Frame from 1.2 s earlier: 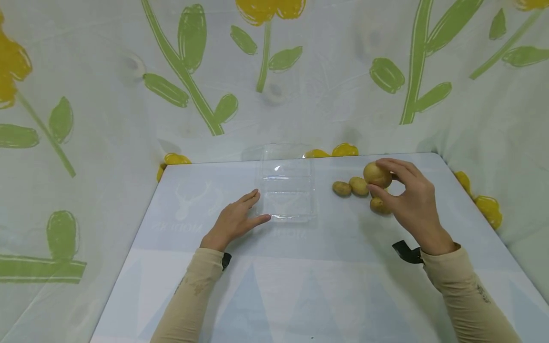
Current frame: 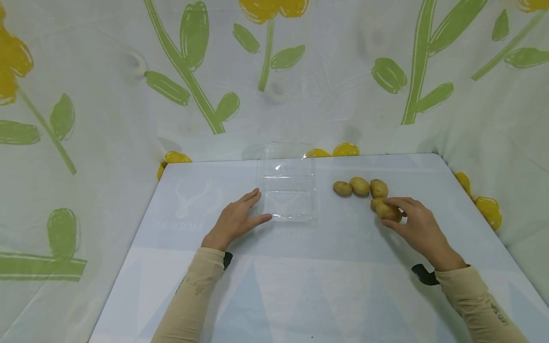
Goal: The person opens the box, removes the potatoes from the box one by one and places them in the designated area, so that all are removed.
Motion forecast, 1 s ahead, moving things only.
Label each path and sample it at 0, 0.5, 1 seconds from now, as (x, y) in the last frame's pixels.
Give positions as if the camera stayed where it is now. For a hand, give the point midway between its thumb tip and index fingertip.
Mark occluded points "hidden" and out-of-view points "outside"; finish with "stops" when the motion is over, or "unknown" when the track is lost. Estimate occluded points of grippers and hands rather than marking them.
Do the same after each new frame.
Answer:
large round yellow potato: (389, 211) (383, 218) (382, 220)

